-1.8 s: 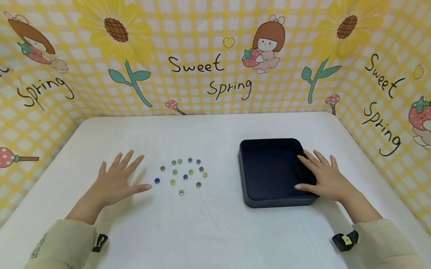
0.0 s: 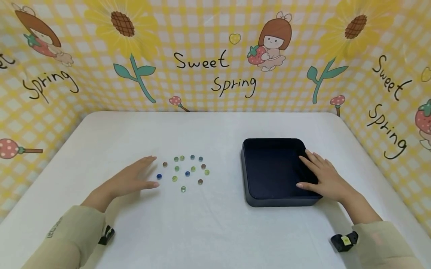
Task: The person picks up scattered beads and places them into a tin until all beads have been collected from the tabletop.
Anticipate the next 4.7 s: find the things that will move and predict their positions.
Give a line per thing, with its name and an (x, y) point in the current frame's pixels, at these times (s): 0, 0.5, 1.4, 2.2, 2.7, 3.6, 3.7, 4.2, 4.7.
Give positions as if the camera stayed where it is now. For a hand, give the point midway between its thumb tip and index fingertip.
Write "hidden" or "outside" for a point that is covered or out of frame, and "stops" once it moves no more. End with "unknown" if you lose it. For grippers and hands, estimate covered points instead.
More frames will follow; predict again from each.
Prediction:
dark blue glass bead: (159, 176) (159, 176) (159, 176) (160, 174) (159, 174) (169, 170) (171, 170) (184, 167) (199, 164)
left hand: (152, 170) (154, 174) (153, 173) (154, 174) (154, 174) (163, 170) (165, 170) (178, 167) (192, 165)

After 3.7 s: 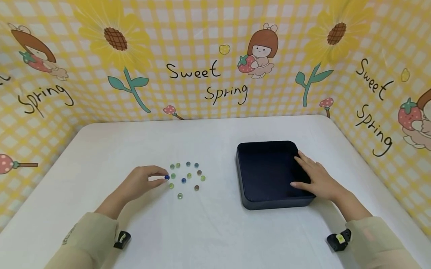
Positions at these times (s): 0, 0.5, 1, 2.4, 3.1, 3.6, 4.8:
dark blue glass bead: (167, 177) (180, 174) (194, 170) (224, 169) (239, 172) (249, 172) (265, 176)
left hand: (161, 178) (174, 175) (188, 171) (217, 169) (231, 172) (242, 172) (258, 177)

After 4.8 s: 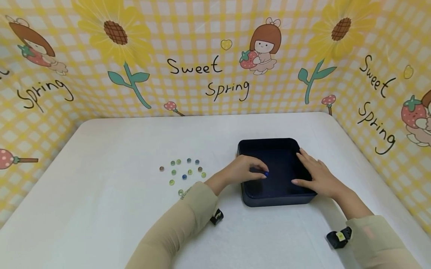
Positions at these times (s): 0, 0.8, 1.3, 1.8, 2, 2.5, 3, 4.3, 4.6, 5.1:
left hand: (259, 175) (267, 174) (265, 176) (262, 180) (261, 180) (261, 180) (265, 174) (248, 171) (238, 170) (222, 167)

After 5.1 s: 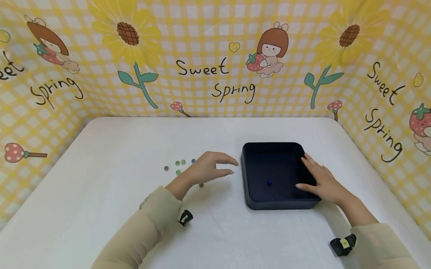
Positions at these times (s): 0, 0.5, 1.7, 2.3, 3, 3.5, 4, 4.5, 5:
left hand: (228, 168) (212, 166) (182, 161) (169, 161) (162, 163) stops

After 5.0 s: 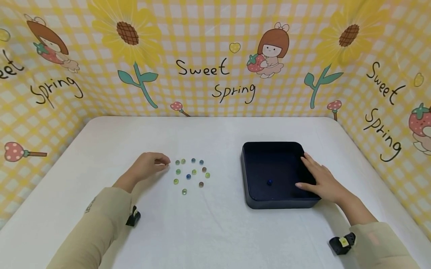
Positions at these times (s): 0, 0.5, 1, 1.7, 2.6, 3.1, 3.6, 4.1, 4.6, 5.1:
brown glass bead: (167, 164) (173, 161) (184, 159) (200, 157) (227, 160) (242, 160) (255, 159) (267, 163) (274, 170) (276, 171)
left hand: (163, 164) (169, 162) (179, 159) (194, 157) (221, 160) (235, 160) (247, 160) (259, 163) (267, 171) (269, 172)

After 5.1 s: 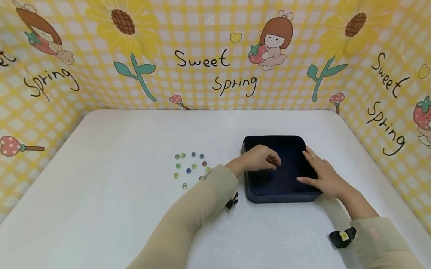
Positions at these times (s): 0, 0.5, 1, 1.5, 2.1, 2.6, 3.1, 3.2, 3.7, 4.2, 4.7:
brown glass bead: (277, 166) (275, 168) hidden hidden hidden (267, 172) stops
left hand: (270, 166) (267, 168) (265, 171) (264, 171) (265, 167) (261, 168) (252, 171) (249, 172) (228, 169) (205, 163) (192, 161)

